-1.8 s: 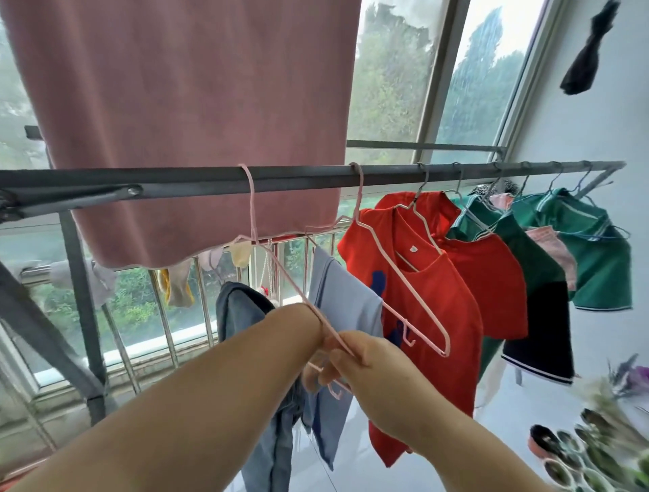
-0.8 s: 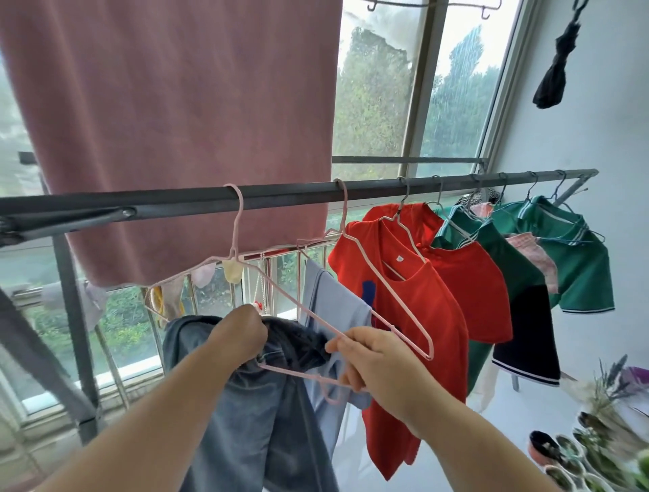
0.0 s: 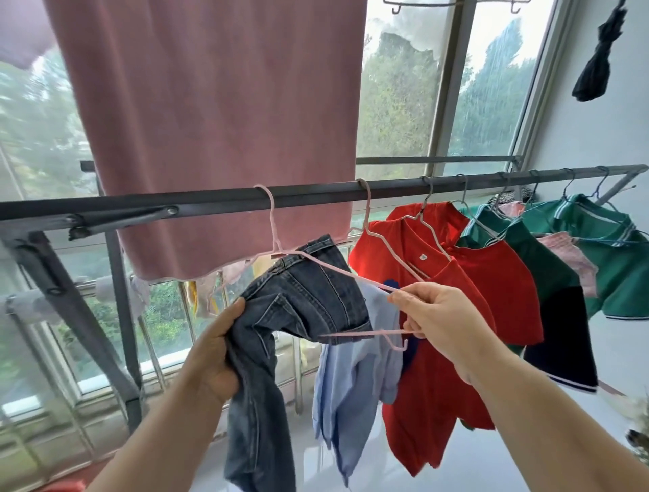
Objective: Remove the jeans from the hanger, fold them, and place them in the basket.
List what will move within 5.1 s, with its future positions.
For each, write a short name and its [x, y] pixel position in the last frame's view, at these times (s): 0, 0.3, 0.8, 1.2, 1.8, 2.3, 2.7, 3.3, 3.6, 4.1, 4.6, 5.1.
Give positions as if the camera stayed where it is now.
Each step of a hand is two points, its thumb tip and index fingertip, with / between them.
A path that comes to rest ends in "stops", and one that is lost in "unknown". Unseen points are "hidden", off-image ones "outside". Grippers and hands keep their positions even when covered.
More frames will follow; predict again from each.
blue denim jeans: [269, 345] [263, 384] [293, 418] [340, 461] outside outside outside outside outside outside outside outside
left hand: [247, 300]/[262, 311] [262, 369]/[276, 365] [305, 410]/[302, 397] [328, 409]/[329, 407] outside/[522, 474] [569, 390]/[538, 362] [625, 377]/[636, 389] outside [575, 271]/[587, 282] [571, 226]/[583, 229] outside outside
right hand: [393, 292]/[386, 304] [394, 291]/[390, 306] [404, 291]/[398, 300] [424, 320]/[417, 312] [514, 445]/[524, 450] outside outside outside outside outside outside outside

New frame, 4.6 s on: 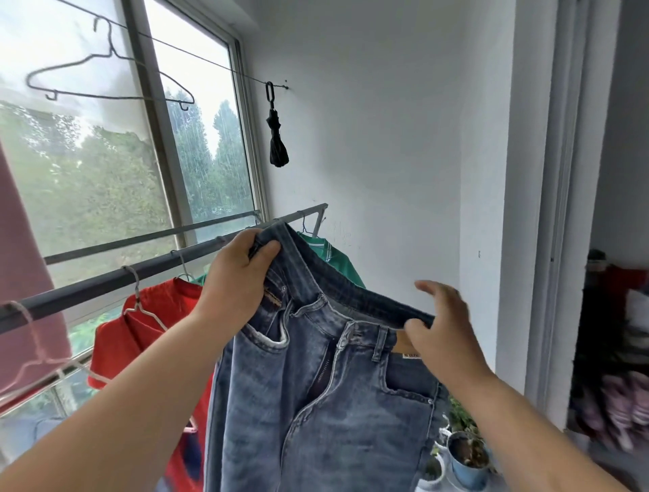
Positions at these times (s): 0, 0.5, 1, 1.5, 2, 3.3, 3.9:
blue denim jeans: [314, 385] [322, 384] [335, 384] [373, 384] [391, 404] [358, 367] [370, 379]
left hand: [275, 237]/[280, 240] [264, 252]/[269, 252] [260, 271]/[264, 287] [347, 303]/[343, 285] [414, 391]/[385, 322] [299, 241]/[312, 246] [312, 330]/[318, 338]
right hand: [410, 320]/[413, 282] [354, 331]/[354, 324] [364, 292]/[370, 288] [393, 275]/[397, 276] [408, 271]/[402, 266] [388, 287]/[383, 270] [374, 273]/[375, 264]

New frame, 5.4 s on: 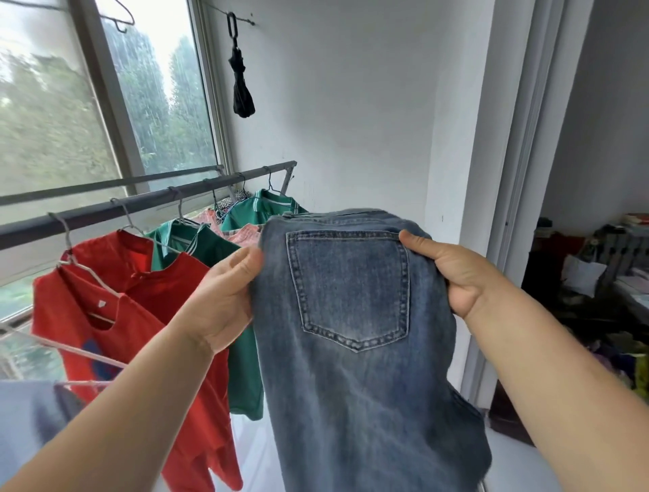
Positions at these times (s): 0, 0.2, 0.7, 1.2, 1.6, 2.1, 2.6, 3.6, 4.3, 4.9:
blue denim jeans: [365, 355] [361, 377] [347, 388] [374, 462] [390, 466] [405, 453] outside outside outside outside
left hand: [272, 251]/[290, 257] [299, 318]/[301, 321] [306, 305]/[308, 309] [305, 353]/[308, 361] [320, 359]/[317, 377] [324, 356]/[326, 364] [317, 452]/[318, 461] outside outside outside
right hand: [395, 239]/[384, 248] [398, 247]/[395, 257] [399, 329]/[388, 341] [423, 411]/[414, 421] [448, 405]/[434, 412] [455, 379]/[440, 384] [447, 490]/outside outside outside outside

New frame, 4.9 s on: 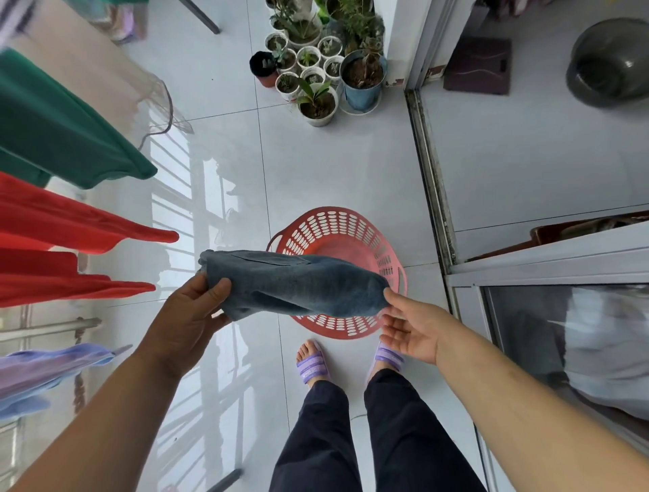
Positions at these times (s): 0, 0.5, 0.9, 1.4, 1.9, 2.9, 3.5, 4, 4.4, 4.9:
blue denim jeans: [296, 284] [291, 292] [309, 285] [333, 290] [327, 289] [333, 296] [325, 337] [326, 287] [332, 326] [335, 334]
left hand: [232, 283]/[240, 265] [214, 298]/[224, 283] [226, 289]/[229, 282] [244, 276]/[250, 283] [252, 281]/[255, 273] [264, 297]/[265, 295] [255, 335]/[258, 345] [250, 308]/[255, 306] [262, 333]/[265, 345] [263, 345]/[266, 346]
right hand: [380, 293]/[378, 311] [370, 272]/[371, 279] [398, 250]/[397, 259] [411, 278]/[417, 263] [402, 281]/[396, 284] [417, 281]/[401, 285] [389, 356]/[389, 355] [380, 313]/[381, 306] [399, 331]/[397, 340] [398, 340]/[394, 338]

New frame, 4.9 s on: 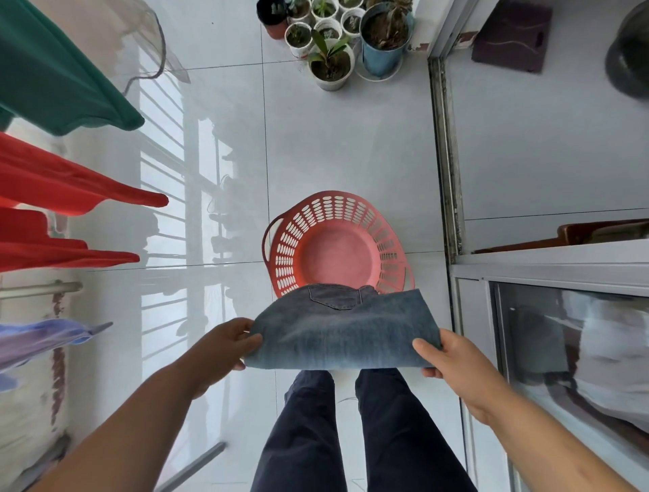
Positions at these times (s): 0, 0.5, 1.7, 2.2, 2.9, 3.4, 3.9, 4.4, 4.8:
blue denim jeans: [343, 329] [350, 323] [336, 251] [344, 308] [333, 255] [341, 277] [338, 281] [339, 270] [340, 271]
left hand: [261, 335]/[264, 336] [282, 357]/[286, 339] [274, 277]/[282, 258] [293, 319]/[292, 310] [271, 275]/[268, 265] [281, 329]/[288, 310] [301, 311]/[296, 302] [301, 252]/[300, 244] [301, 249]/[302, 241]
right hand: [414, 341]/[409, 338] [409, 347]/[425, 303] [392, 277]/[396, 265] [390, 326]/[397, 322] [395, 281]/[395, 263] [398, 332]/[390, 306] [393, 320]/[389, 308] [388, 250]/[384, 241] [377, 244]/[373, 236]

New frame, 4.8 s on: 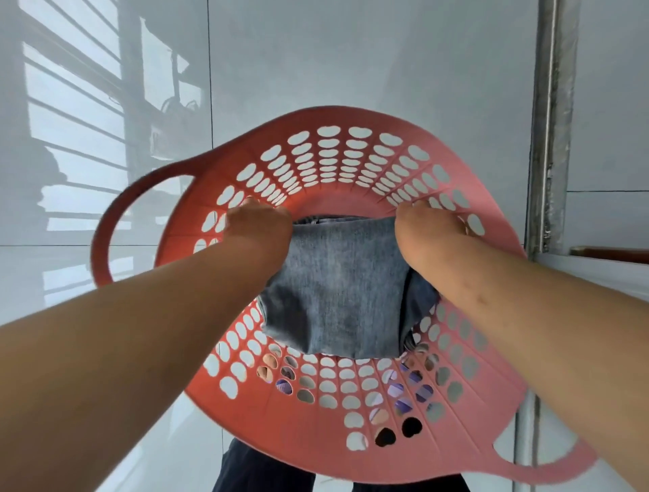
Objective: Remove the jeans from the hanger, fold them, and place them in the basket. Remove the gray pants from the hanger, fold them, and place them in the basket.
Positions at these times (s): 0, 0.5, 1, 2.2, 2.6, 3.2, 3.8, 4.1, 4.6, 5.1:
blue denim jeans: [343, 286] [342, 285] [339, 281] [335, 278] [338, 283] [332, 286] [326, 267] stops
left hand: [262, 236]/[265, 218] [308, 261]/[333, 234] [294, 307]/[296, 279] [280, 255]/[282, 216] [291, 327]/[285, 318] [281, 327]/[284, 290] [272, 323]/[278, 288] [232, 363]/[242, 325] unknown
right hand: [424, 234]/[413, 214] [407, 229]/[399, 212] [379, 290]/[395, 246] [384, 224]/[383, 210] [374, 310]/[385, 308] [373, 260]/[379, 261] [382, 281]/[381, 278] [399, 322]/[389, 339] unknown

